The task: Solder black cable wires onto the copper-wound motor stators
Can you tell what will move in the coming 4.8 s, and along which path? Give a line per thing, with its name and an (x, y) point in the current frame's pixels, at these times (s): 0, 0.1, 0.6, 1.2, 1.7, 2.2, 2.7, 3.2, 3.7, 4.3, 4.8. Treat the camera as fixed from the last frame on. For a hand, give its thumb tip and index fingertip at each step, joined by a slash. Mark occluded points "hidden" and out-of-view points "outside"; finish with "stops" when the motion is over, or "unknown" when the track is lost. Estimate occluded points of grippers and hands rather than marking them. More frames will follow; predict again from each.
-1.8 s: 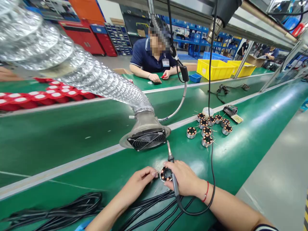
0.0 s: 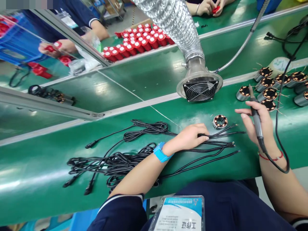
grey soldering iron: (257, 119) (263, 120) (270, 127) (238, 130) (234, 127) (236, 131) (245, 124) (240, 129) (238, 130) (238, 127) (238, 131)
left hand: (209, 138)/(209, 140) (208, 137)/(208, 138) (207, 137)/(204, 139) (211, 124)/(208, 125) (213, 130)/(209, 125) (216, 135)/(218, 142) (208, 120)/(208, 123) (207, 119)/(206, 123) stops
right hand: (241, 116)/(244, 104) (247, 117)/(251, 105) (248, 124)/(258, 110) (219, 132)/(225, 114) (214, 130)/(222, 112) (219, 135)/(226, 121) (232, 120)/(232, 108) (232, 130)/(233, 124) (230, 131)/(230, 125) (229, 128)/(231, 119) (231, 132)/(231, 126)

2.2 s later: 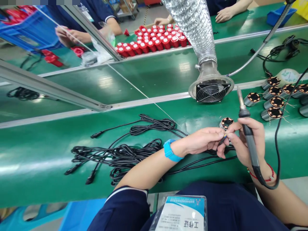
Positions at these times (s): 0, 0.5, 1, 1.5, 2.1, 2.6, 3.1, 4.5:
grey soldering iron: (248, 132) (253, 128) (248, 132) (246, 132) (246, 130) (247, 134) (246, 133) (237, 122)
coiled black power cable: (153, 126) (157, 124) (161, 123) (162, 123) (162, 123) (161, 123) (161, 123) (158, 125)
left hand: (229, 134)/(228, 142) (216, 121)/(215, 125) (215, 120)/(213, 124) (214, 119)/(213, 122) (215, 119)/(213, 123) (214, 119)/(214, 122) (214, 119)/(213, 123) (216, 118)/(214, 122)
right hand: (229, 135)/(239, 122) (240, 123)/(241, 112) (240, 132)/(241, 126) (238, 133)/(239, 127) (237, 130)/(240, 122) (239, 134)/(239, 129) (238, 134)/(238, 129) (224, 123)/(229, 110)

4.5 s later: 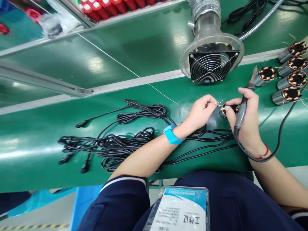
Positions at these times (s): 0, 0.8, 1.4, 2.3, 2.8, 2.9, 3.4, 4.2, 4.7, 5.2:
grey soldering iron: (243, 108) (239, 108) (238, 105) (253, 136) (255, 134) (254, 133) (243, 107) (240, 116) (243, 116) (234, 110)
coiled black power cable: (143, 112) (140, 114) (143, 114) (149, 114) (150, 114) (150, 114) (149, 114) (141, 118) (137, 118) (141, 117)
left hand: (217, 103)/(214, 108) (219, 108)/(217, 112) (212, 107)/(213, 110) (213, 108)/(213, 113) (214, 107)/(213, 112) (214, 107)/(213, 112) (214, 107)/(213, 112) (221, 111)/(222, 113) (216, 111)/(219, 115) (210, 110)/(214, 112)
right hand: (225, 110)/(234, 92) (222, 111)/(232, 93) (223, 110)/(229, 92) (240, 132)/(245, 129) (242, 131)/(246, 127) (241, 130)/(245, 125) (227, 113)/(234, 91) (224, 113)/(234, 98) (226, 115)/(234, 98) (223, 110)/(225, 97)

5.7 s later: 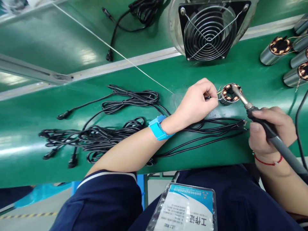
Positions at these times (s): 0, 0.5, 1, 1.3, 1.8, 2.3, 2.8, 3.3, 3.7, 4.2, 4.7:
grey soldering iron: (265, 127) (259, 131) (262, 128) (253, 118) (249, 98) (238, 91) (243, 95) (243, 97) (243, 96) (243, 96) (256, 96)
copper-wound motor stator: (231, 94) (231, 94) (231, 94) (231, 94) (229, 94) (227, 97) (230, 101) (229, 101) (229, 102) (228, 104) (205, 88)
coiled black power cable: (131, 101) (135, 101) (135, 102) (134, 102) (128, 101) (123, 100) (126, 100) (127, 100) (127, 100) (126, 99) (119, 99)
left hand: (211, 99)/(212, 102) (212, 98)/(212, 102) (212, 99)/(213, 101) (213, 98)/(213, 101) (215, 98)/(214, 95) (215, 91)/(210, 95) (218, 94)/(214, 100) (224, 96)/(216, 99) (216, 99)/(213, 100) (220, 96)/(216, 102) (190, 71)/(193, 77)
right hand: (247, 124)/(249, 113) (244, 127)/(240, 121) (243, 122)/(244, 113) (238, 115)/(249, 94) (231, 99)/(233, 78) (222, 101)/(224, 79) (224, 104)/(230, 79) (224, 104)/(230, 80) (225, 103)/(230, 79) (226, 99)/(228, 83) (238, 94)/(244, 75)

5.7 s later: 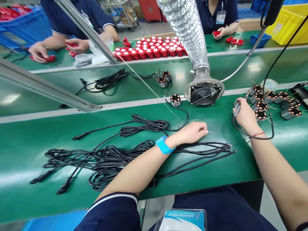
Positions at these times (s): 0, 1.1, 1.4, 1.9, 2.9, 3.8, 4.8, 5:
grey soldering iron: (237, 111) (221, 134) (216, 136) (220, 134) (226, 130) (248, 127) (248, 130) (248, 130)
copper-wound motor stator: (239, 104) (215, 132) (212, 133) (215, 132) (219, 129) (221, 127) stops
black power cable: hidden hidden hidden hidden hidden (181, 145) (225, 133) (227, 132)
left hand: (206, 132)/(202, 134) (210, 128)/(204, 133) (211, 121)/(206, 130) (211, 129)/(203, 134) (216, 134)/(216, 139) (178, 144)/(181, 147) (229, 138)/(221, 140) (227, 133)/(223, 135)
right hand: (235, 110)/(237, 100) (212, 138)/(213, 123) (207, 142)/(208, 126) (209, 139)/(212, 124) (216, 135)/(219, 120) (236, 125)/(244, 113) (233, 131)/(239, 117) (233, 130)/(239, 117)

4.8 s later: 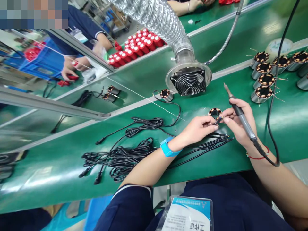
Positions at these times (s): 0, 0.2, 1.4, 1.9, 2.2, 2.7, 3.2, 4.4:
grey soldering iron: (241, 116) (241, 116) (237, 118) (235, 118) (233, 116) (229, 115) (228, 121) (226, 123)
copper-wound motor stator: (215, 115) (215, 115) (215, 115) (215, 115) (215, 115) (212, 114) (208, 114) (208, 114)
black power cable: (216, 123) (216, 122) (214, 124) (214, 130) (203, 121) (198, 118) (199, 113) (199, 112)
left hand: (220, 128)/(214, 130) (216, 122)/(214, 125) (214, 122)/(208, 128) (219, 128)/(215, 133) (206, 123)/(205, 125) (200, 115)/(199, 117) (199, 114)/(199, 116) (199, 113)/(197, 115)
right hand: (222, 120)/(230, 102) (222, 119)/(230, 101) (218, 124)/(228, 103) (219, 127)/(226, 108) (216, 121)/(222, 103) (217, 111)/(217, 98) (222, 120)/(219, 116) (219, 121)/(216, 118)

